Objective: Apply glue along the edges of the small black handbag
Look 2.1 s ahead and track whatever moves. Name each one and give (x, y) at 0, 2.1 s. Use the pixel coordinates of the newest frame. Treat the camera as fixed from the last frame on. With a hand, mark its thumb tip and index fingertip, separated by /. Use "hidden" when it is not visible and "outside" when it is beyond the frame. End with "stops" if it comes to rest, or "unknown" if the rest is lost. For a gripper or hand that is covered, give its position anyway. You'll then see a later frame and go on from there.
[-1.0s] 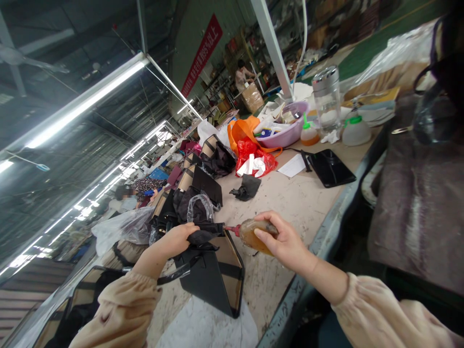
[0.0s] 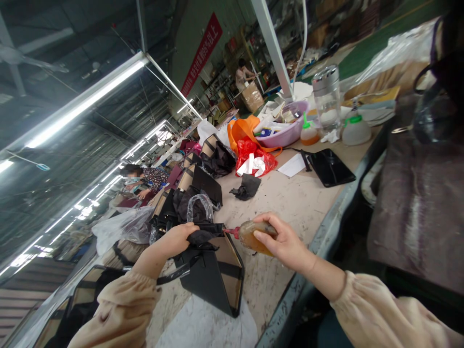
small black handbag: (211, 268) (142, 275)
glue bottle with red nozzle: (256, 237) (303, 212)
left hand: (184, 242)/(199, 238) (110, 330)/(109, 335)
right hand: (257, 231)/(255, 224) (307, 201)/(292, 204)

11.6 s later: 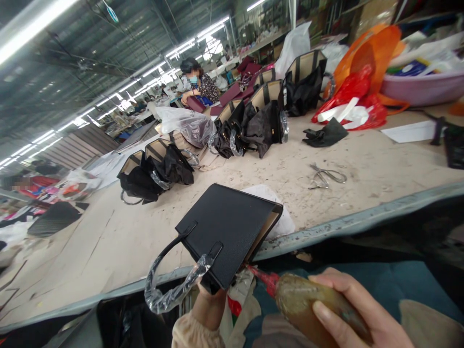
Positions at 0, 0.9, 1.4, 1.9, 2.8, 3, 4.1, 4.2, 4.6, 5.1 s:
small black handbag: hidden (228, 231) (228, 229) (228, 228) (225, 227) (225, 226) (236, 207) (238, 205) (244, 200) (249, 196)
glue bottle with red nozzle: hidden (312, 281) (315, 272) (318, 262) (318, 264) (317, 258) (320, 251) (319, 251) (316, 250) (314, 246)

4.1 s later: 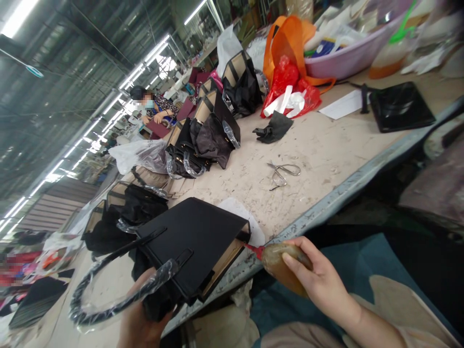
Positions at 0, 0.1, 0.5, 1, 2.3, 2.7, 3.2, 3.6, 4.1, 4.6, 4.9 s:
small black handbag: (190, 247) (190, 246) (193, 239) (197, 232) (229, 199) (227, 202) (225, 202) stops
glue bottle with red nozzle: (284, 266) (283, 267) (277, 270) (278, 261) (278, 253) (276, 251) (270, 257) (276, 251) (269, 258) (266, 260) (269, 258)
left hand: (166, 270)/(162, 270) (166, 267)/(161, 267) (167, 259)/(160, 258) (170, 239)/(166, 236) (200, 185)/(203, 182) (202, 184)/(203, 182) (204, 181)/(205, 182) (204, 180)/(205, 183) (205, 179)/(206, 183) (206, 177)/(205, 182) (206, 175)/(206, 182)
right hand: (284, 254)/(284, 250) (283, 254)/(282, 252) (281, 259)/(277, 256) (277, 251)/(277, 250) (279, 251)/(274, 248) (278, 250)/(273, 244) (275, 258)/(267, 251) (282, 255)/(273, 248) (279, 267)/(265, 259) (275, 272)/(261, 264) (279, 268)/(265, 258)

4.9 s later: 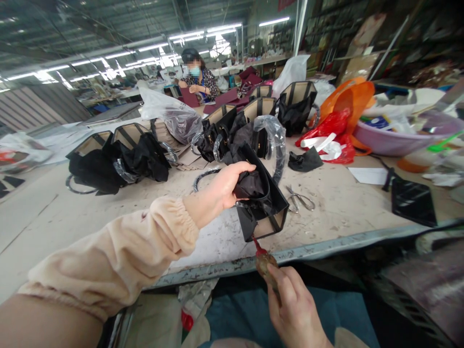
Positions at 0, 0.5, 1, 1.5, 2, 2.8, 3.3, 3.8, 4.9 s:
small black handbag: (259, 198) (262, 198) (262, 197) (263, 197) (266, 199) (267, 200) (270, 200) stops
glue bottle with red nozzle: (268, 269) (266, 268) (276, 268) (279, 268) (274, 270) (275, 269) (289, 265) (289, 265) (292, 267)
left hand: (254, 167)/(252, 173) (259, 167)/(257, 171) (258, 166)/(257, 171) (259, 166)/(257, 171) (263, 166)/(261, 170) (263, 165)/(264, 170) (267, 165)/(266, 170) (273, 165)/(272, 169) (277, 163)/(276, 166)
right hand: (273, 282)/(265, 267) (275, 283)/(266, 269) (283, 280)/(277, 266) (285, 280)/(280, 268) (284, 286)/(276, 272) (284, 281)/(280, 269) (295, 278)/(291, 265) (294, 277)/(290, 266) (299, 281)/(292, 267)

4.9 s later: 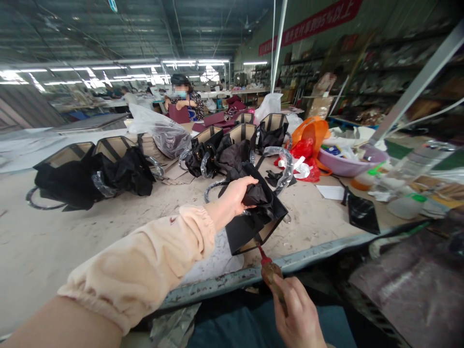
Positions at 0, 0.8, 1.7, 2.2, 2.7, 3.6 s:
glue bottle with red nozzle: (273, 277) (276, 274) (272, 275) (282, 272) (278, 273) (286, 270)
right hand: (279, 291)/(272, 278) (282, 290)/(272, 276) (276, 289)/(266, 276) (287, 288)/(279, 275) (285, 291)/(276, 278) (293, 286)/(286, 275)

